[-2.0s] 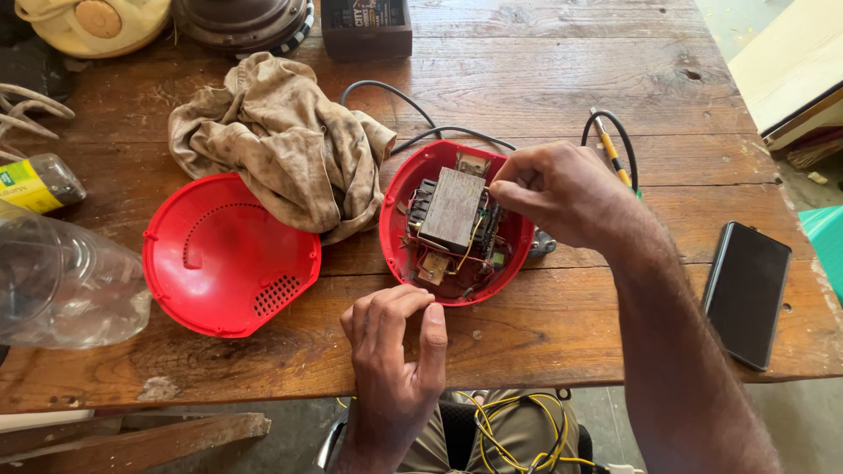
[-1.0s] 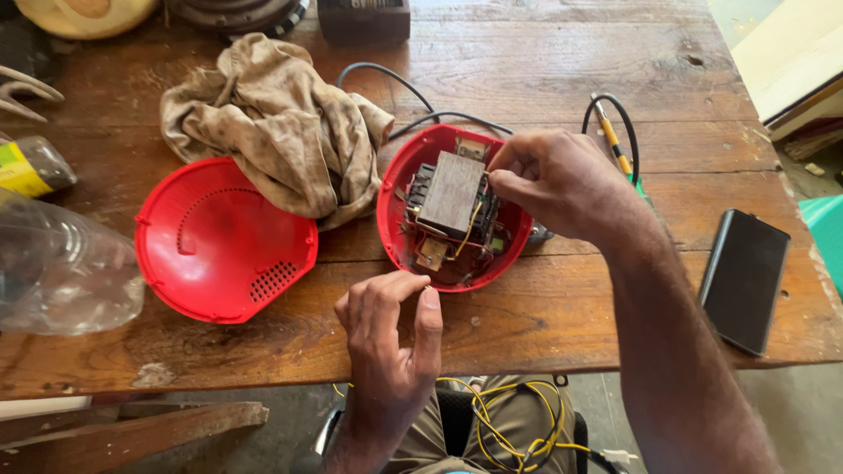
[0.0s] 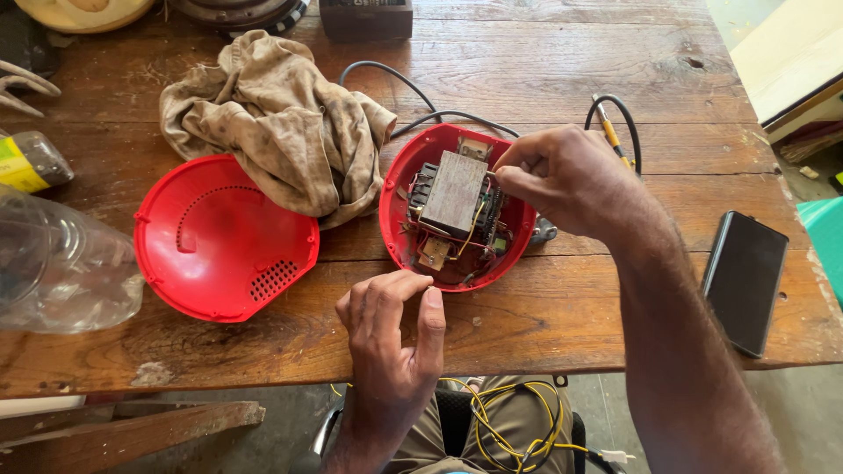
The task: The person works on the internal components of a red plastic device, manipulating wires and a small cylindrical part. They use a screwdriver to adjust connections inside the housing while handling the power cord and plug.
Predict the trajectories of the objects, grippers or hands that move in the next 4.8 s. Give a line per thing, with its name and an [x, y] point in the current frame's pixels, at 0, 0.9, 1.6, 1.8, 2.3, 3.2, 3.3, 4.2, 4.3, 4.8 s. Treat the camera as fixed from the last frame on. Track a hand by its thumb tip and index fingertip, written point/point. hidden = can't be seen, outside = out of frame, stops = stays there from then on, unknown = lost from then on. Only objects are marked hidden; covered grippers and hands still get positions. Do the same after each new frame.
right hand: [500, 181]/[504, 177] [499, 182]/[507, 165] [517, 166]/[503, 170] [512, 179]/[501, 172] [502, 181]/[504, 177] stops

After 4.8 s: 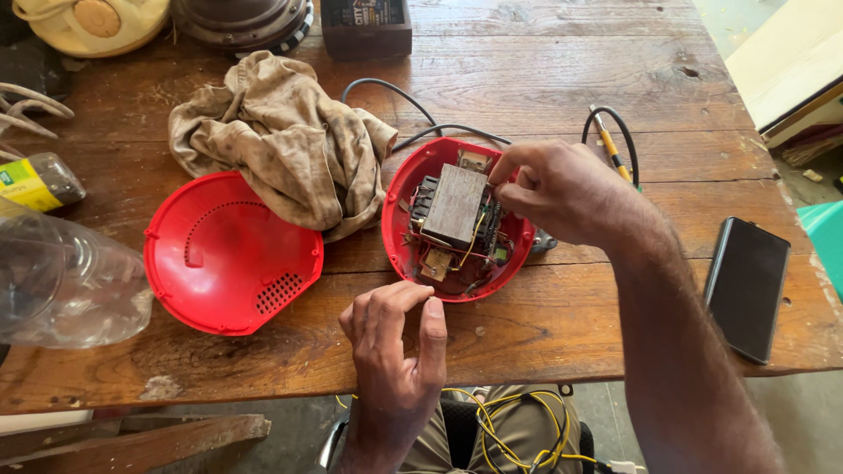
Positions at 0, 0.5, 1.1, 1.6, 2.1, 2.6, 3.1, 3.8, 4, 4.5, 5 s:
long brass bolt with nut: [490, 184] [491, 184] [494, 184] [496, 187] [496, 188] [498, 187] [503, 188] [500, 138] [503, 114] [500, 110] [498, 123]
red device housing with transformer and power cord: [458, 220] [458, 220] [458, 220] [458, 220] [458, 220] [458, 220] [458, 220] [455, 164] [457, 145] [465, 150] [465, 150]
left hand: [436, 304]/[428, 289] [439, 306]/[432, 291] [441, 306]/[432, 291] [436, 308]/[428, 292] [434, 307]/[425, 291] [431, 306]/[422, 294] [442, 208]/[435, 191] [488, 87]/[482, 79] [492, 55]/[488, 39] [484, 90]/[475, 78] [480, 104]/[475, 95]
right hand: [499, 192]/[500, 186] [501, 187]/[500, 183] [505, 189]/[512, 187] [508, 190]/[496, 187] [511, 193]/[506, 190] [521, 200]/[517, 187] [523, 206]/[523, 186] [510, 151]/[515, 130] [513, 117]/[514, 101] [507, 133]/[513, 127] [503, 145]/[513, 140]

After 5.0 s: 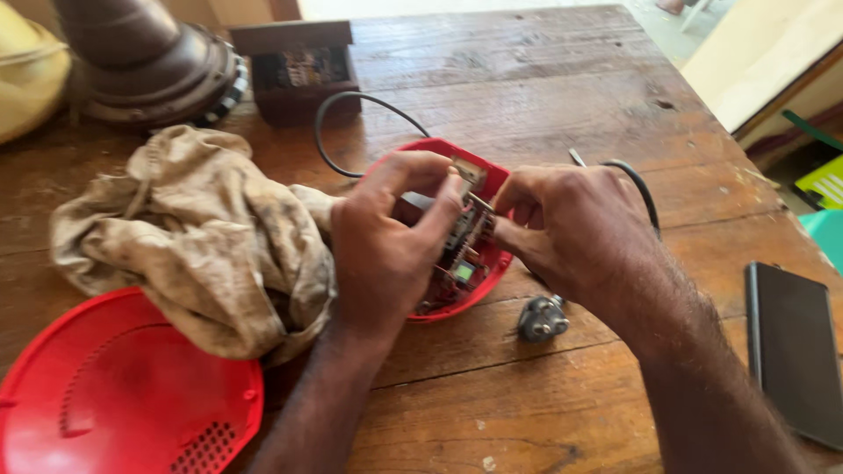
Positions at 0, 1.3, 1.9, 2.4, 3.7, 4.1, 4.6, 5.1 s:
long brass bolt with nut: [479, 201] [474, 180] [477, 176] [495, 158] [488, 158] [479, 163] [487, 171] [480, 170]
left hand: [454, 183]/[446, 171] [466, 188]/[459, 174] [466, 190]/[457, 174] [468, 185]/[452, 135] [471, 177]/[433, 120] [487, 190]/[458, 144] [476, 174]/[477, 168] [455, 173]/[460, 156]
right hand: [489, 227]/[500, 217] [493, 198]/[492, 183] [495, 163]/[498, 196] [527, 136]/[521, 202] [525, 141]/[519, 208] [507, 140]/[503, 206] [508, 146]/[494, 200] [515, 144]/[506, 228]

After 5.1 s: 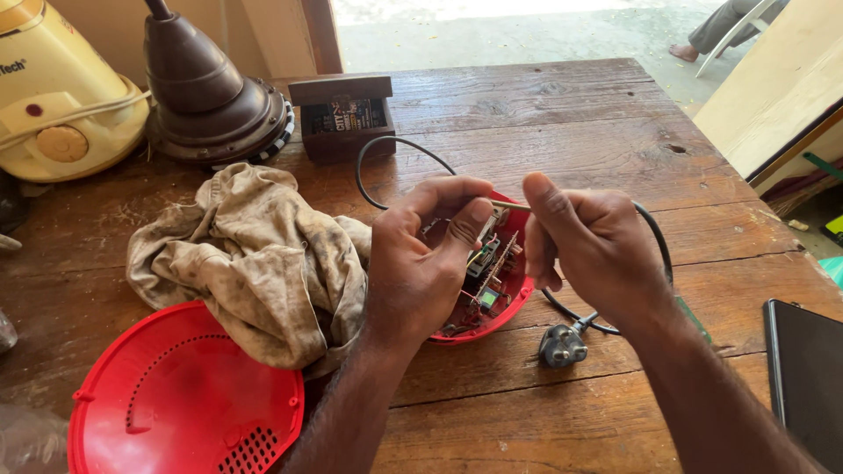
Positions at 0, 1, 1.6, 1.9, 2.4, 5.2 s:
long brass bolt with nut: [507, 204] [497, 189] [493, 200] [494, 198] [506, 204] hidden
left hand: [487, 206]/[490, 193] [484, 196]/[469, 152] [484, 212]/[455, 167] [497, 218]/[482, 179] [488, 212]/[488, 195] [491, 200]/[489, 221]
right hand: [538, 184]/[529, 255] [539, 183]/[519, 214] [533, 198]/[514, 225] [539, 196]/[518, 221] [511, 214]/[511, 196] [543, 192]/[524, 217]

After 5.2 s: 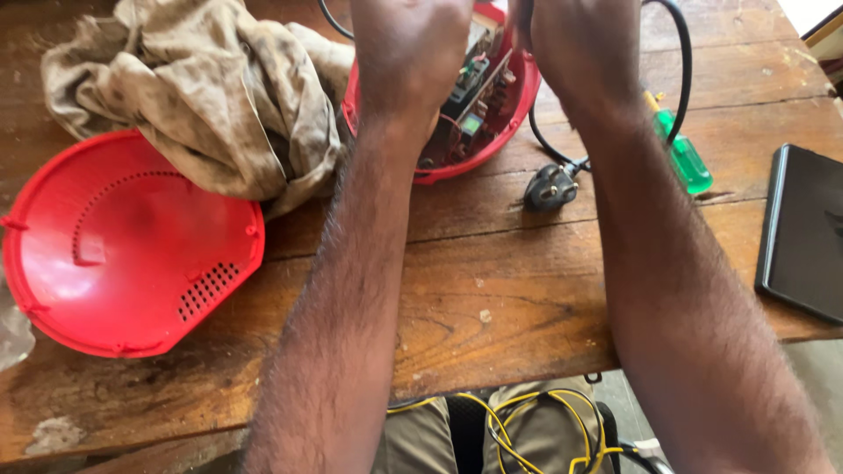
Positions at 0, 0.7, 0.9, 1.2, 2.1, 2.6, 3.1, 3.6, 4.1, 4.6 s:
left hand: outside outside outside outside outside outside outside [670, 66]/outside [765, 16]/outside outside
right hand: outside/[519, 2] outside outside outside outside outside outside outside outside outside

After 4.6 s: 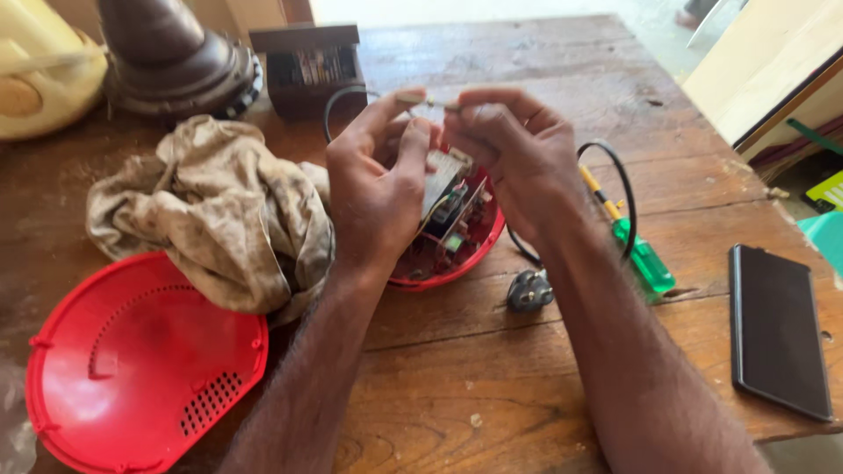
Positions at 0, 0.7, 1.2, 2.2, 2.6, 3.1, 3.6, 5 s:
long brass bolt with nut: [436, 104] [423, 109] [405, 105] stops
left hand: [427, 122]/[427, 102] [373, 102]/[432, 99] [348, 96]/[420, 98] [347, 100]/[408, 100] [362, 106]/[422, 106] [348, 102]/[404, 116] [351, 102]/[411, 97] [345, 102]/[403, 99]
right hand: [479, 111]/[470, 100] [471, 110]/[464, 96] [443, 109]/[438, 99] [444, 146]/[430, 89] [443, 134]/[425, 102] [431, 132]/[424, 114] [433, 133]/[427, 108] [426, 135]/[433, 104]

